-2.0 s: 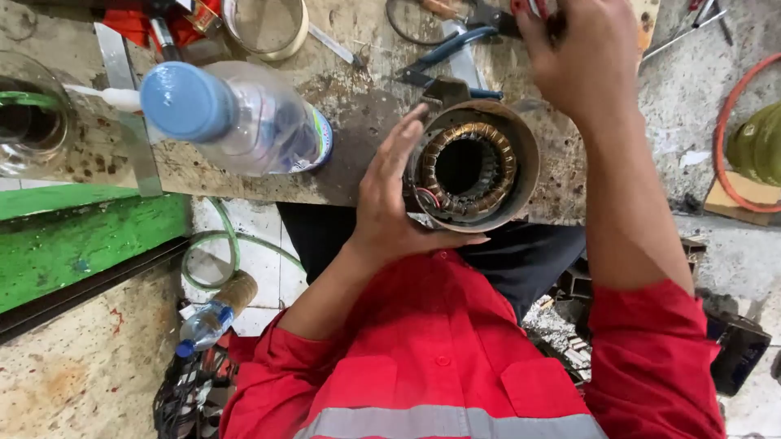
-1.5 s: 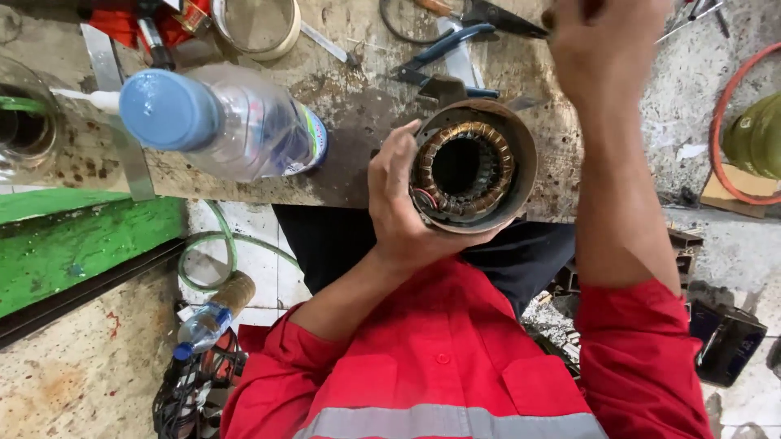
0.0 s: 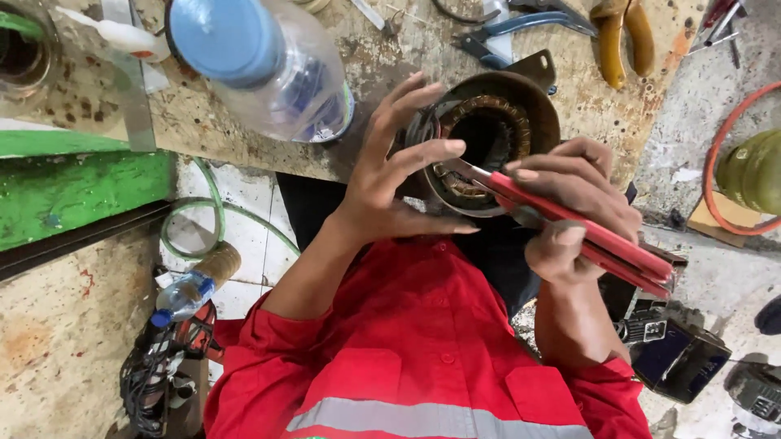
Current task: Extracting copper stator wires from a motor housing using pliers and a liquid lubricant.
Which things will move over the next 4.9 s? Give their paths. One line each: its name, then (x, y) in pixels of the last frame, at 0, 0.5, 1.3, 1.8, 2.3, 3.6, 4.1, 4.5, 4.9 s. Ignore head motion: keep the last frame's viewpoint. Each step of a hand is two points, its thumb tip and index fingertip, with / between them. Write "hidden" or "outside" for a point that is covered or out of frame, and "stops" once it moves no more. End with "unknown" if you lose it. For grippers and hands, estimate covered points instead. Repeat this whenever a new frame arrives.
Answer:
red utility knife: (567, 227) (563, 201) (582, 153) (583, 156) (590, 160) (588, 197) (631, 210) (607, 212) (602, 212)
left hand: (476, 228)/(460, 148) (483, 224)/(468, 157) (483, 213)/(461, 151) (486, 216)/(462, 156) (486, 212)/(460, 158) (479, 215)/(461, 163) (480, 221)/(443, 160) (489, 216)/(461, 158) (488, 219)/(458, 159)
right hand: (564, 227)/(513, 183) (566, 204)/(517, 172) (541, 155)/(510, 140) (537, 157)/(503, 153) (531, 160)/(501, 156) (526, 196)/(494, 176) (591, 193)/(552, 177) (551, 192)/(515, 169) (529, 179)/(500, 168)

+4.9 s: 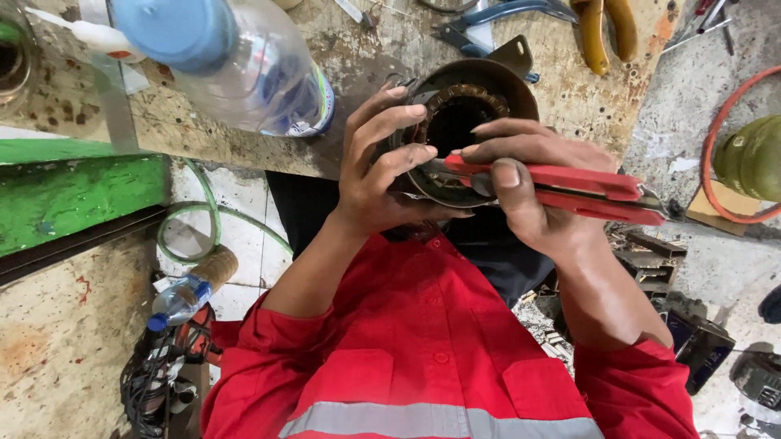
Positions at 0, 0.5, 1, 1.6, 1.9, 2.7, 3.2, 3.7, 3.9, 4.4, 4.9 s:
round metal motor housing with copper stator: (470, 133) (465, 135) (482, 140) (480, 137) (480, 141) (480, 142) (483, 143) (484, 142) (485, 141) (476, 143) (473, 143)
red utility knife: (549, 187) (632, 155) (569, 236) (541, 213) (678, 152) (533, 54) stops
blue-handled cutting pliers: (488, 30) (488, 30) (488, 30) (488, 30) (488, 30) (477, 30) (486, 25) outside (680, 33) (492, 145) (483, 144)
left hand: (468, 209)/(433, 149) (500, 207)/(433, 141) (471, 211)/(451, 126) (469, 205)/(445, 139) (478, 211)/(448, 133) (481, 210)/(429, 105) (479, 219)/(431, 91) (482, 215)/(439, 92) (484, 212)/(440, 89) (478, 212)/(418, 93) (479, 209)/(420, 89)
right hand: (499, 164)/(474, 156) (655, 194)/(615, 128) (482, 183)/(491, 168) (445, 173)/(456, 152) (593, 132)/(603, 122) (487, 79)/outside (478, 55)/outside outside (780, 17)/outside (492, 186)/(483, 96) (484, 191)/(483, 89)

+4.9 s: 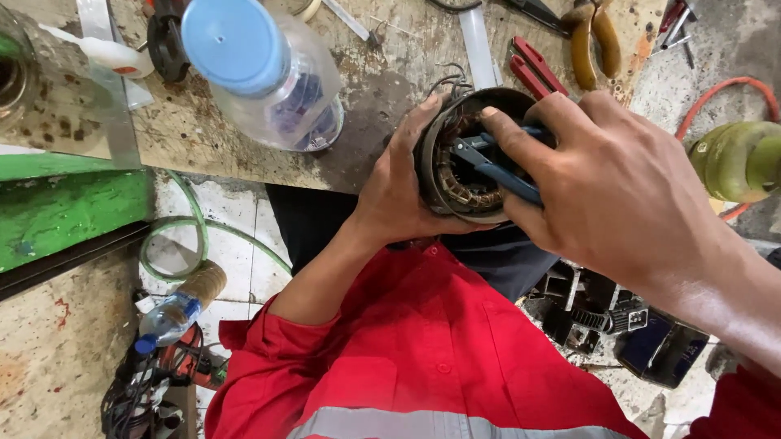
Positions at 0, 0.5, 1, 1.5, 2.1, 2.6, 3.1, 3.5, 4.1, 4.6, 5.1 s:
round metal motor housing with copper stator: (483, 155) (483, 155) (484, 155) (496, 161) (495, 159) (492, 159) (497, 159) stops
blue-handled cutting pliers: (498, 156) (500, 157) (548, 131) (632, 164) (515, 169) (483, 166) (506, 160) (522, 157) (580, 193) (553, 193) (548, 188)
left hand: (488, 217)/(434, 105) (488, 222)/(434, 104) (487, 218)/(431, 105) (511, 214)/(439, 120) (503, 223)/(468, 97) (497, 221)/(456, 106) (485, 220)/(450, 113) (494, 220)/(469, 143) (478, 210)/(449, 153) (452, 170)/(447, 173) (491, 229)/(458, 116)
right hand: (495, 200)/(493, 105) (497, 205)/(497, 104) (534, 179)/(525, 82) (606, 180)/(600, 106) (492, 192)/(497, 123) (501, 143)/(504, 129) (451, 194)/(517, 184) (496, 182)/(494, 123) (533, 217)/(543, 153) (522, 229)/(526, 160) (519, 212)/(516, 162)

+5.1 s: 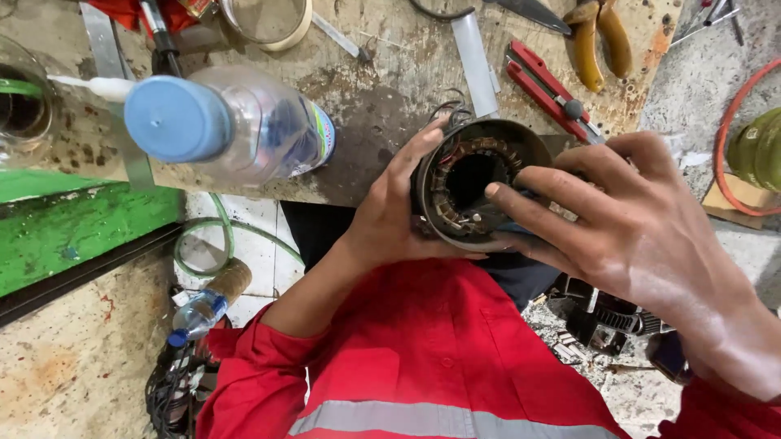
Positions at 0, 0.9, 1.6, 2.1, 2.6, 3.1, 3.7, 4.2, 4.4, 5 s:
blue-handled cutting pliers: (512, 222) (471, 196) (487, 186) (479, 188) (472, 187) (477, 184) (493, 187) (488, 188) (477, 183) (497, 186)
right hand: (500, 234)/(492, 188) (475, 169)/(470, 158) (469, 200)/(480, 148) (459, 196)/(477, 156) (449, 192)/(484, 161) (463, 198)/(478, 161) (466, 199)/(481, 147) (460, 192)/(477, 155) (473, 182)/(484, 151) (475, 198)/(493, 151)

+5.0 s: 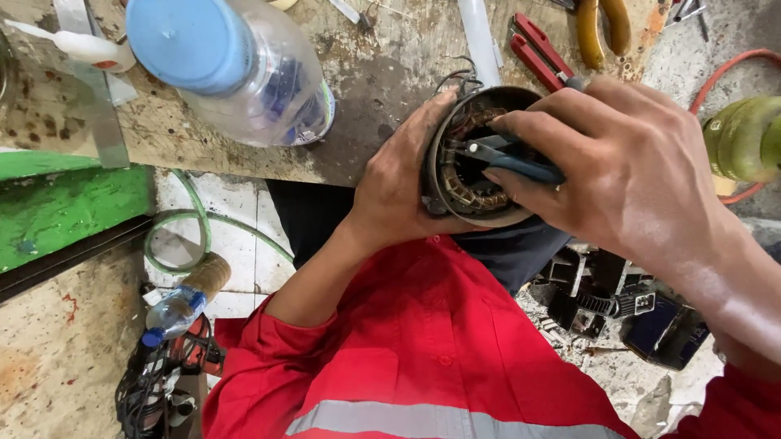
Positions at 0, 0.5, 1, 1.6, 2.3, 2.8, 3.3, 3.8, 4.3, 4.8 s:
blue-handled cutting pliers: (509, 156) (503, 161) (495, 160) (503, 163) (492, 150) (507, 160) (507, 160) (500, 161) (503, 163) (527, 158)
left hand: (486, 214)/(440, 108) (487, 215)/(445, 106) (486, 214)/(444, 106) (488, 212)/(445, 108) (484, 210)/(442, 104) (483, 210)/(446, 105) (483, 208)/(447, 104) (482, 210)/(444, 104) (481, 207)/(442, 101) (483, 208)/(454, 126)
right hand: (486, 169)/(504, 120) (475, 166)/(491, 127) (483, 169)/(492, 135) (484, 176)/(499, 139) (475, 157)/(487, 124) (486, 170)/(502, 126) (486, 172)/(498, 128) (484, 167)/(497, 135) (487, 171)/(506, 140) (505, 171)/(529, 138)

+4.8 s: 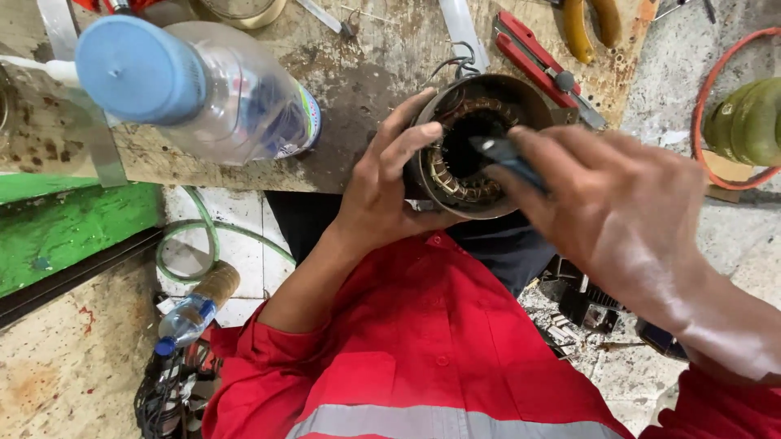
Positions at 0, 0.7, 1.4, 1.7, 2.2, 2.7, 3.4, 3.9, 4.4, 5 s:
round metal motor housing with copper stator: (480, 146) (484, 147) (481, 145) (479, 145) (479, 144) (480, 144) (484, 143) (487, 143) (498, 146) (480, 143)
blue-handled cutting pliers: (512, 159) (555, 155) (543, 152) (528, 141) (527, 116) (501, 132) (501, 124) (632, 111) (637, 128) (634, 140)
left hand: (471, 210)/(434, 130) (476, 208)/(457, 152) (460, 195)/(462, 176) (458, 193)/(460, 178) (467, 190)/(452, 141) (450, 184)/(460, 156) (438, 178)/(458, 159) (454, 188)/(462, 155) (448, 192)/(440, 141) (450, 158)/(438, 140)
right hand: (491, 172)/(513, 138) (511, 160)/(523, 99) (476, 171)/(487, 117) (483, 177)/(490, 120) (493, 162)/(504, 97) (482, 170)/(483, 119) (486, 148)/(480, 125) (510, 115)/(539, 74) (559, 125)/(575, 95) (532, 129)/(555, 108)

